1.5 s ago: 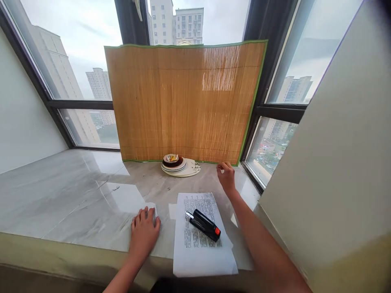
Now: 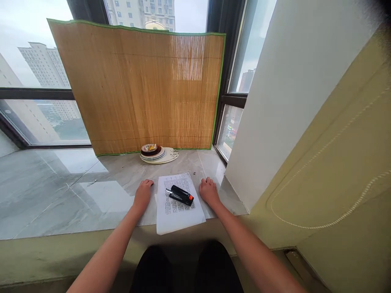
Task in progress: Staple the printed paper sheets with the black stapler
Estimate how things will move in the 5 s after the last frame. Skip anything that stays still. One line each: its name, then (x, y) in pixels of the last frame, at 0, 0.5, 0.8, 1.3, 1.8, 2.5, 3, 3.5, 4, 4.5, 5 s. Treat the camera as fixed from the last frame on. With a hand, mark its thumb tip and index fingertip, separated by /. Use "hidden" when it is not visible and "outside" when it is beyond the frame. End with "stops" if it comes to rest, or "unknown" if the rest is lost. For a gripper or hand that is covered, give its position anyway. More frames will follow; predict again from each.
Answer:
black stapler: (181, 195) (181, 195) (181, 195) (181, 195) (181, 195) (181, 195) (179, 195) (180, 195) (180, 193) (187, 191) (202, 182)
left hand: (148, 187)/(154, 185) (151, 196)/(159, 189) (159, 194)/(162, 189) (159, 195)/(162, 191) (161, 192)/(162, 194) (160, 189)/(163, 185) (169, 195)/(172, 194) (169, 196)/(173, 195) (169, 201)/(169, 188) (170, 201)/(172, 193) (171, 202)/(176, 200)
right hand: (203, 184)/(202, 185) (203, 185)/(202, 185) (203, 185)/(202, 185) (203, 185)/(202, 185) (203, 185)/(202, 185) (186, 189)/(186, 186) (183, 199)/(181, 189) (183, 199)/(180, 189) (183, 199)/(181, 190) (189, 193)/(187, 186) (206, 184)/(201, 176)

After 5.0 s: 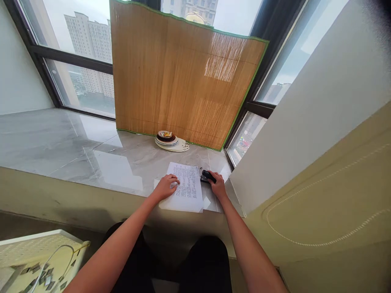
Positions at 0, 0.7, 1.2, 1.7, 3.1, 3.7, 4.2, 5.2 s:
black stapler: (207, 177) (206, 177) (205, 178) (206, 177) (180, 184) (180, 184) (180, 184) (182, 181)
printed paper sheets: (183, 187) (183, 187) (183, 187) (183, 187) (176, 192) (158, 190) (178, 191) (178, 187)
left hand: (175, 186)/(179, 185) (176, 187)/(180, 186) (176, 187)/(180, 186) (175, 187)/(180, 186) (138, 172)/(142, 167) (133, 172)/(138, 170) (173, 189)/(177, 178) (170, 188)/(171, 174)
right hand: (210, 179)/(207, 171) (210, 180)/(203, 172) (207, 180)/(202, 173) (211, 179)/(207, 169) (180, 169)/(180, 163) (163, 173)/(159, 169) (189, 173)/(186, 173) (188, 187)/(190, 180)

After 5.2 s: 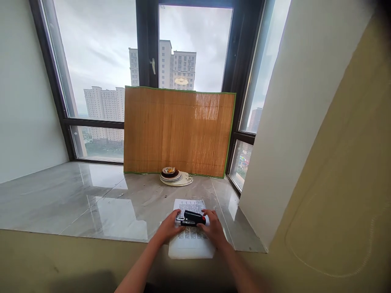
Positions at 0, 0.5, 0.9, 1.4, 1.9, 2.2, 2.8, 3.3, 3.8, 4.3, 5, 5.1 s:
black stapler: (193, 218) (183, 215) (181, 218) (195, 216) stops
left hand: (182, 228)/(181, 211) (166, 209)/(172, 208) (172, 211)/(176, 205) (177, 214)/(179, 213) (195, 220)/(199, 223) (174, 215)/(173, 212) (164, 219)/(162, 215) (166, 199)/(170, 199) (174, 208)/(178, 208) (180, 214)/(184, 214) (182, 216)/(186, 218) (183, 216)/(186, 219)
right hand: (200, 224)/(201, 215) (189, 219)/(184, 215) (186, 223)/(180, 222) (195, 217)/(196, 210) (194, 227)/(188, 224) (212, 209)/(211, 209) (213, 201)/(214, 202) (213, 208)/(211, 209) (212, 208)/(210, 210) (195, 221)/(194, 213) stops

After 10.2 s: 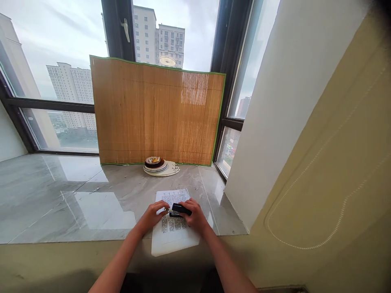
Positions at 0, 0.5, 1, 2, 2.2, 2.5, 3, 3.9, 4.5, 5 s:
black stapler: (180, 211) (181, 210) (182, 210) (203, 201) (202, 200) (203, 198) (201, 199) (198, 197) (198, 198) (200, 194)
left hand: (167, 210)/(170, 210) (167, 211)/(169, 210) (167, 212)/(170, 205) (175, 209)/(176, 207) (185, 199)/(188, 199) (187, 202)/(190, 201) (191, 209)/(196, 203) (192, 211)/(196, 201) (192, 211)/(197, 198) (191, 210)/(197, 196)
right hand: (181, 213)/(177, 205) (181, 214)/(177, 205) (182, 213)/(178, 205) (204, 201)/(201, 193) (203, 202)/(199, 193) (203, 199)/(199, 190) (202, 201)/(195, 196) (198, 199)/(191, 192) (197, 200)/(189, 195) (200, 194)/(194, 189)

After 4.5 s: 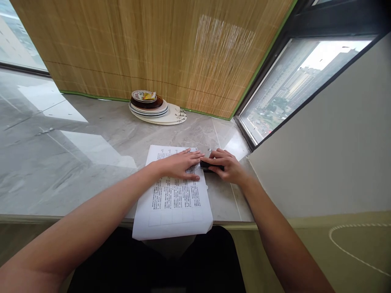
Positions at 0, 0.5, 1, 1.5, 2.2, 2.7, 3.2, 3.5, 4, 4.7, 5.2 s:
black stapler: (212, 164) (216, 160) (218, 156) (219, 153) stops
left hand: (199, 181)/(208, 163) (198, 180)/(208, 161) (197, 172)/(202, 169) (194, 162)/(203, 165) (198, 175)/(202, 154) (193, 157)/(193, 159) (188, 153)/(189, 150) (190, 156)/(190, 151) (191, 158)/(191, 159) (198, 175)/(192, 162) (198, 176)/(193, 163)
right hand: (209, 166)/(197, 159) (216, 159)/(207, 151) (215, 161)/(218, 158) (215, 157)/(225, 158) stops

